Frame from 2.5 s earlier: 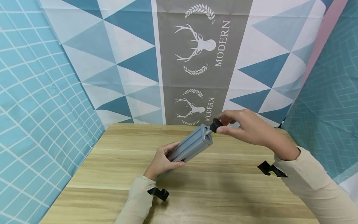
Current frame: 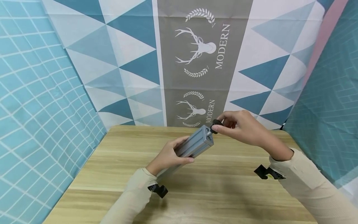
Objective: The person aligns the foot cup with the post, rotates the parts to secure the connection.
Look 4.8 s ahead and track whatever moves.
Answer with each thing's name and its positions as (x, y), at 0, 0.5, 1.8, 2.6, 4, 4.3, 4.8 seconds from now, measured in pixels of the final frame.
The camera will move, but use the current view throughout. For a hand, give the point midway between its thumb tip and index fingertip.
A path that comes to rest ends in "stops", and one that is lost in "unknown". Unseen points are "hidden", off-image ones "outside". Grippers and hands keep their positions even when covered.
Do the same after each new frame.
right hand: (212, 128) (216, 130) (219, 133) (218, 133) (218, 132) stops

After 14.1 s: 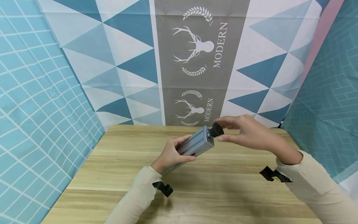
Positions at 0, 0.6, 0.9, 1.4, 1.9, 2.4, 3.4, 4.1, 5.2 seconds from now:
right hand: (213, 131) (213, 133) (215, 135) (215, 134) (218, 136) (217, 134) (216, 130) (218, 135) (218, 138)

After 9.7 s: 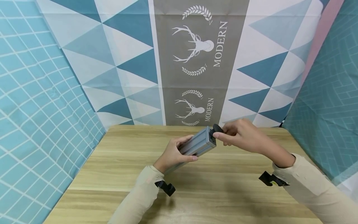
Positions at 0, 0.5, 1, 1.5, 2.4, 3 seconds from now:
silver aluminum post: (192, 149) (193, 150) (193, 150) (193, 149) (199, 167) (198, 171)
black threaded foot cup: (216, 131) (218, 134) (218, 133) (219, 132) (240, 163) (241, 170)
left hand: (195, 146) (195, 148) (195, 148) (196, 147) (187, 170) (189, 174)
right hand: (217, 140) (215, 137) (213, 136) (215, 135) (237, 163) (236, 173)

